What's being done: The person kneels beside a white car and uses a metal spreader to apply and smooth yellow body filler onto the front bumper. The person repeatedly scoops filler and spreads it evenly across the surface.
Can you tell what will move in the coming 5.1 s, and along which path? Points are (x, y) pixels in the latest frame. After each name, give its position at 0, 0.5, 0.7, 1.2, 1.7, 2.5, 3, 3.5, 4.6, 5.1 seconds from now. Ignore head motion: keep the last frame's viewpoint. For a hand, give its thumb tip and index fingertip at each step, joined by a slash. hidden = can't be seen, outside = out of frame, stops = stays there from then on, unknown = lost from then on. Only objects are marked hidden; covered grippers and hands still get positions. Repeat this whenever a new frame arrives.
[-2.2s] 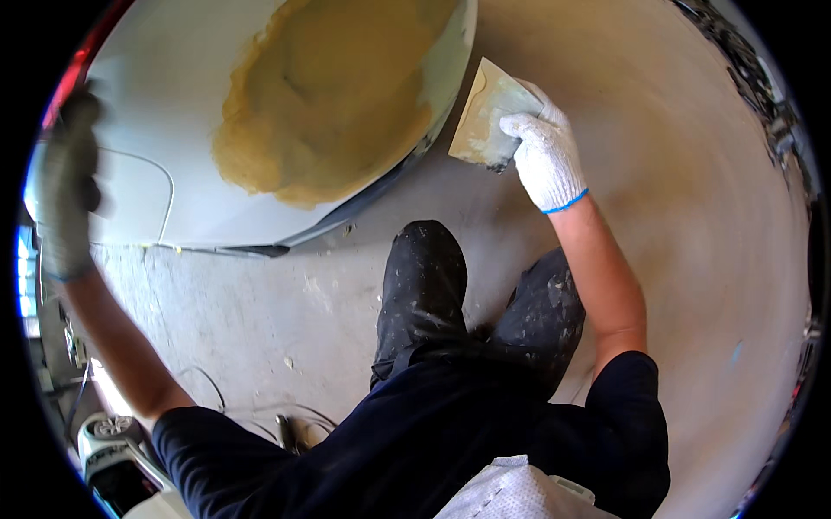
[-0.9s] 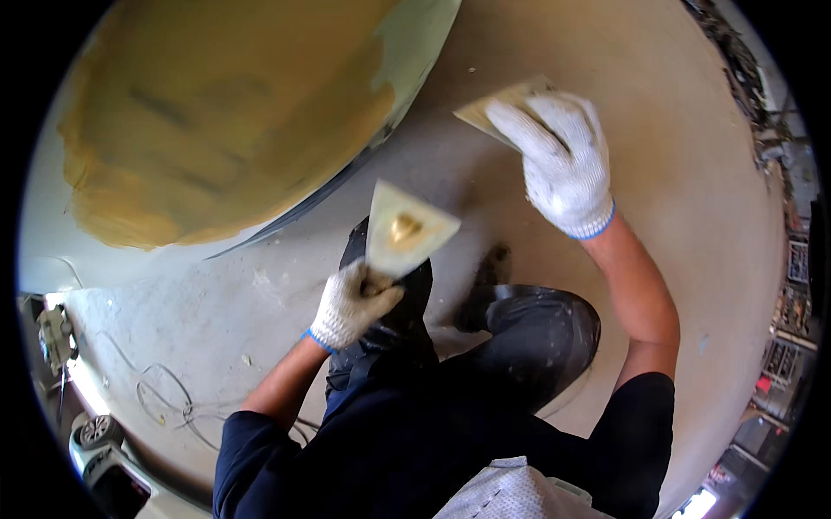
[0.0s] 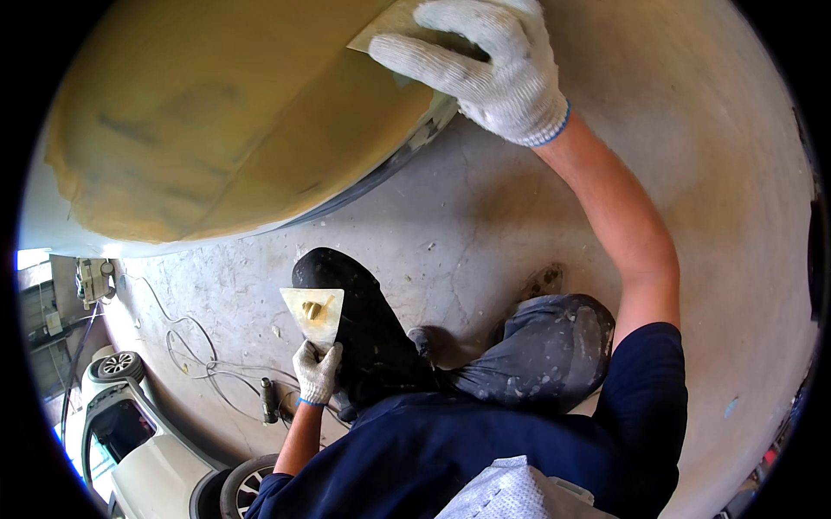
wide rectangular metal spreader: hidden hidden hidden hidden (464, 90) (449, 85) (501, 68) (457, 88) (485, 10) (468, 33)
left hand: (338, 344)/(331, 353) (343, 339)/(335, 346) (343, 338)/(334, 345) (343, 341)/(336, 347) (342, 339)/(336, 344) (341, 340)/(335, 347) (342, 337)/(334, 345) (335, 333)/(329, 335) (73, 240)/(90, 242) (72, 239)/(95, 245)

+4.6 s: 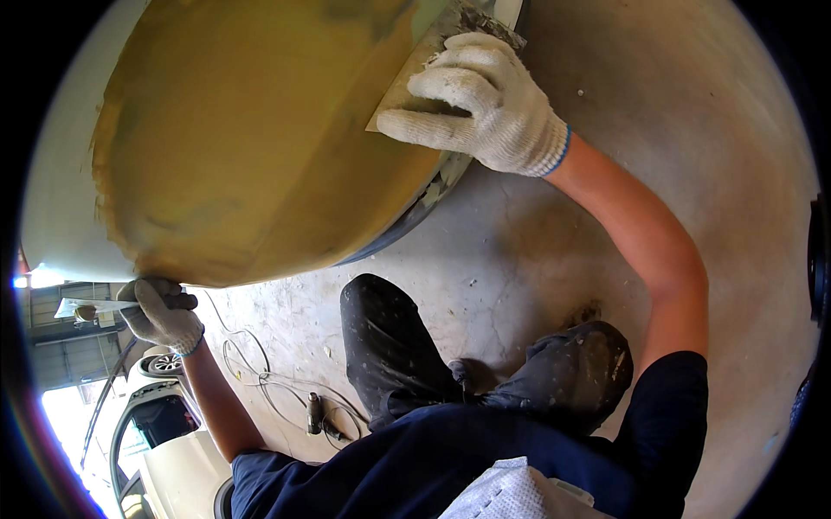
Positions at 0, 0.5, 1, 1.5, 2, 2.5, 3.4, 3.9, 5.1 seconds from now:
wide rectangular metal spreader: (439, 75) (440, 95) (500, 117) (441, 103) (442, 108) (433, 122) (412, 58) (409, 58) (414, 72)
right hand: (423, 114)/(379, 127) (431, 135)/(397, 148) (483, 159)/(446, 164) (423, 143)/(388, 156) (439, 147)/(400, 148) (424, 153)/(389, 157) (421, 67)/(375, 68) (414, 72)/(368, 84) (422, 102)/(383, 108)

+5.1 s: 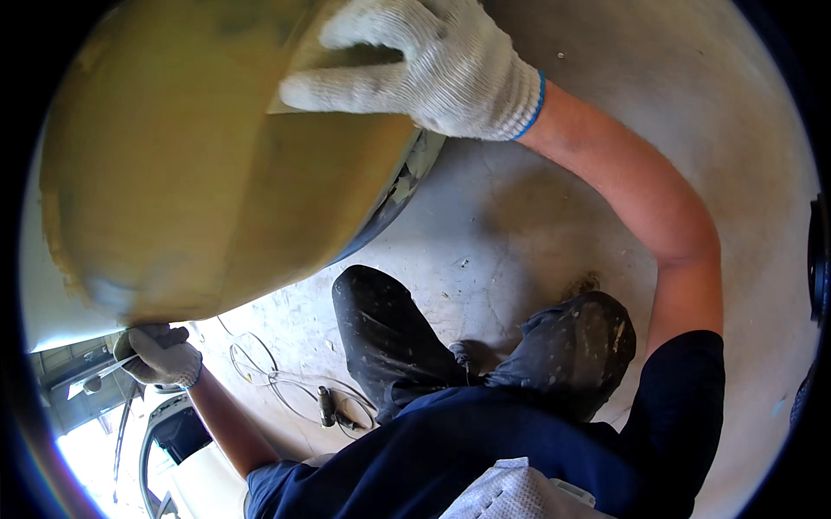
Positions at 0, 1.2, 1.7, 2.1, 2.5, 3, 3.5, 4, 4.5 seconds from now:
wide rectangular metal spreader: (344, 54) outside (398, 14) (463, 57) outside outside (434, 45) (495, 40) (418, 6)
triangular putty knife with handle: (100, 375) (108, 382) (107, 394) (107, 383) (104, 379) (103, 389) (105, 394) (101, 379) (100, 381)
right hand: (364, 90)/(309, 110) (402, 21)/(347, 38) (395, 50)/(353, 66) (453, 104)/(422, 118) (406, 39)/(348, 54) (416, 41)/(367, 51) (432, 90)/(397, 102) (488, 84)/(455, 85) (423, 42)/(375, 45)

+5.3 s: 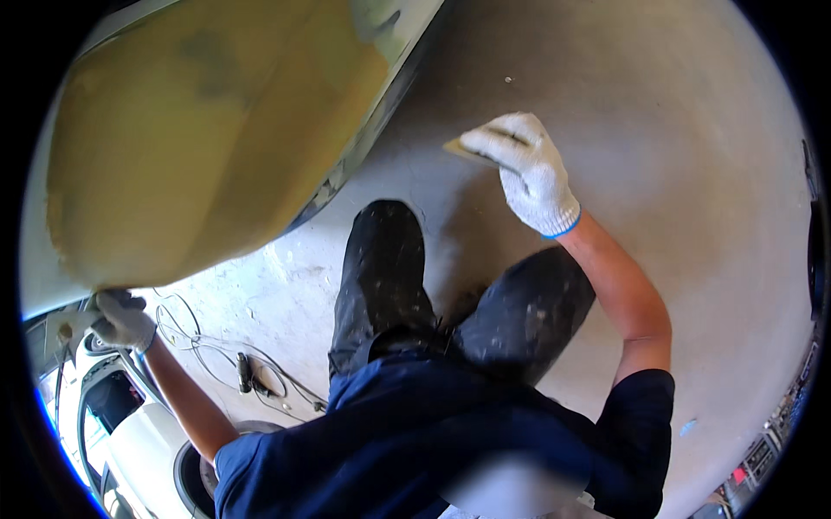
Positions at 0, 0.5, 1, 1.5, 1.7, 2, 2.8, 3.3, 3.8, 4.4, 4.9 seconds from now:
wide rectangular metal spreader: (478, 148) (432, 102) (398, 145) (466, 52) (449, 22) outside (391, 19) (424, 27) (383, 16) (357, 8) (411, 70)
triangular putty knife with handle: (70, 327) (83, 334) (86, 332) (78, 335) (87, 317) (76, 337) (75, 342) (76, 338) (79, 339) (74, 343) (70, 335)
right hand: (498, 151)/(466, 135) (452, 124)/(433, 94) (416, 160)/(397, 134) (515, 75)/(455, 42) (472, 38)/(420, 19) (406, 16)/(363, 21) (381, 50)/(350, 60) (422, 57)/(384, 58) (386, 40)/(346, 45) (369, 38)/(324, 44) (398, 109)/(372, 110)

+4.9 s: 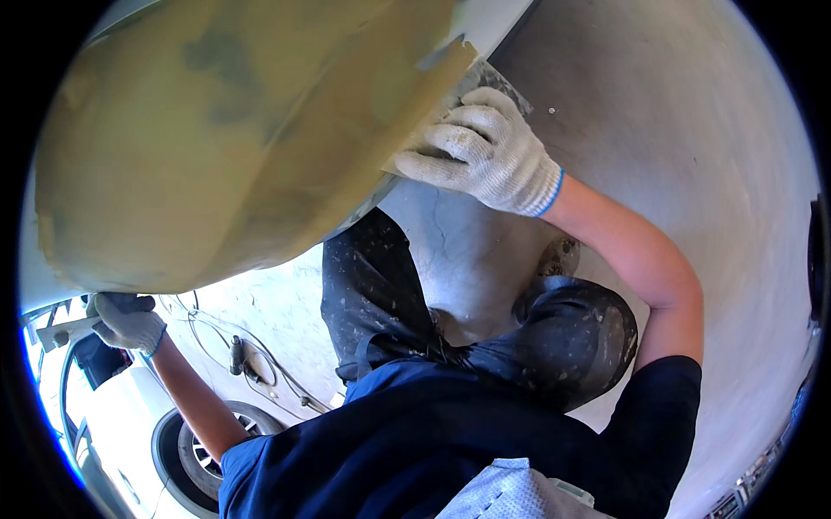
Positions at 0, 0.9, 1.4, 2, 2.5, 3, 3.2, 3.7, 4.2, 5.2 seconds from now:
wide rectangular metal spreader: (457, 123) (514, 126) (536, 118) (533, 94) (469, 16) (473, 46) (484, 72) (453, 33) (490, 94) outside
triangular putty knife with handle: (68, 333) (126, 317) (460, 96) (198, 182) (84, 357) stops
left hand: (101, 294)/(107, 294) (203, 289)/(198, 286) (493, 203)/(467, 139) (288, 222)/(268, 213) (140, 320)/(151, 326) (139, 328)/(147, 343) stops
right hand: (436, 165)/(406, 166) (537, 138)/(513, 113) (527, 162)/(488, 137) (525, 125)/(495, 105) (469, 53)/(416, 56) (452, 78)/(406, 92) (466, 111)/(426, 118) (451, 57)/(401, 62) (472, 138)/(438, 139) (477, 21)/(426, 18)

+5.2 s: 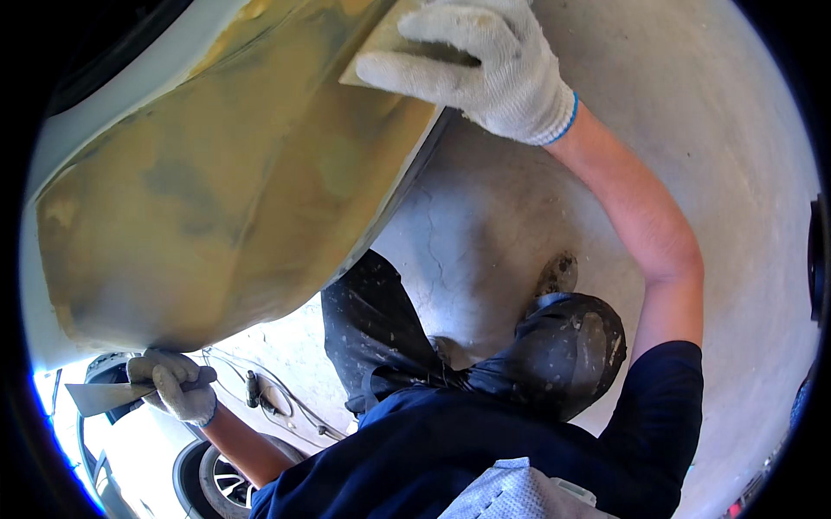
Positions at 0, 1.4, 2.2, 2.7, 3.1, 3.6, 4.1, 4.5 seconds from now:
wide rectangular metal spreader: (409, 45) (432, 40) (452, 42) (473, 51) (489, 58) (507, 67) (429, 23) (503, 85)
right hand: (416, 65)/(358, 80) (433, 70)/(384, 79) (457, 71)/(408, 76) unknown

